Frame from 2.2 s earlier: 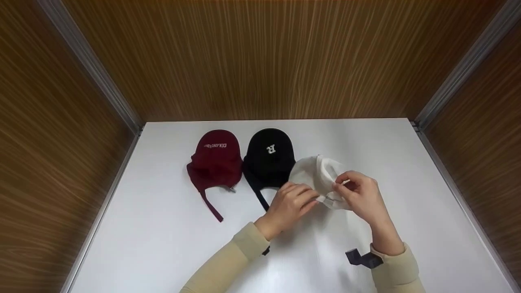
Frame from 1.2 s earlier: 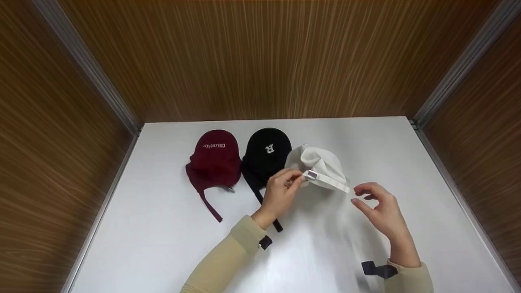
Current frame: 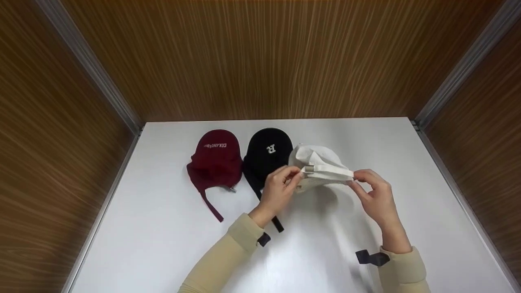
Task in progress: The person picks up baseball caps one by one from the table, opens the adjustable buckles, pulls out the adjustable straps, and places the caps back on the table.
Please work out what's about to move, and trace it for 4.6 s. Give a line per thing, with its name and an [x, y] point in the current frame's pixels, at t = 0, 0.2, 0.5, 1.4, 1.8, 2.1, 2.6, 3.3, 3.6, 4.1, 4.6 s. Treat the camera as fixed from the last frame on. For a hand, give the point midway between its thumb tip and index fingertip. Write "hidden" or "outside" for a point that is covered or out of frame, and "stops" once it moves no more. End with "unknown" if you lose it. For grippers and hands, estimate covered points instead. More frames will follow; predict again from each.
white baseball cap: [319, 168] [326, 184] [321, 207] [319, 210] [320, 211] [321, 212] [321, 212] [316, 214] [312, 218] stops
left hand: [307, 172] [306, 167] [305, 167] [302, 182] [302, 185] [302, 186] [304, 188] [311, 173] [311, 171] [309, 173] [305, 180]
right hand: [352, 178] [354, 176] [350, 182] [343, 179] [344, 178] [342, 177] [335, 177] [327, 172] [321, 177] [319, 180] [322, 177]

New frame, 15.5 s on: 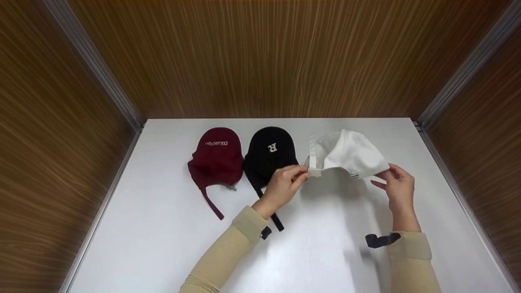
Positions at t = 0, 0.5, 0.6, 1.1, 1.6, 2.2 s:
white baseball cap: [346, 155] [340, 166] [340, 167] [335, 166] stops
left hand: [313, 172] [313, 181] [313, 182] [311, 188] [313, 200] [322, 208]
right hand: [383, 163] [379, 170] [377, 170] [375, 169] [371, 172] [359, 175]

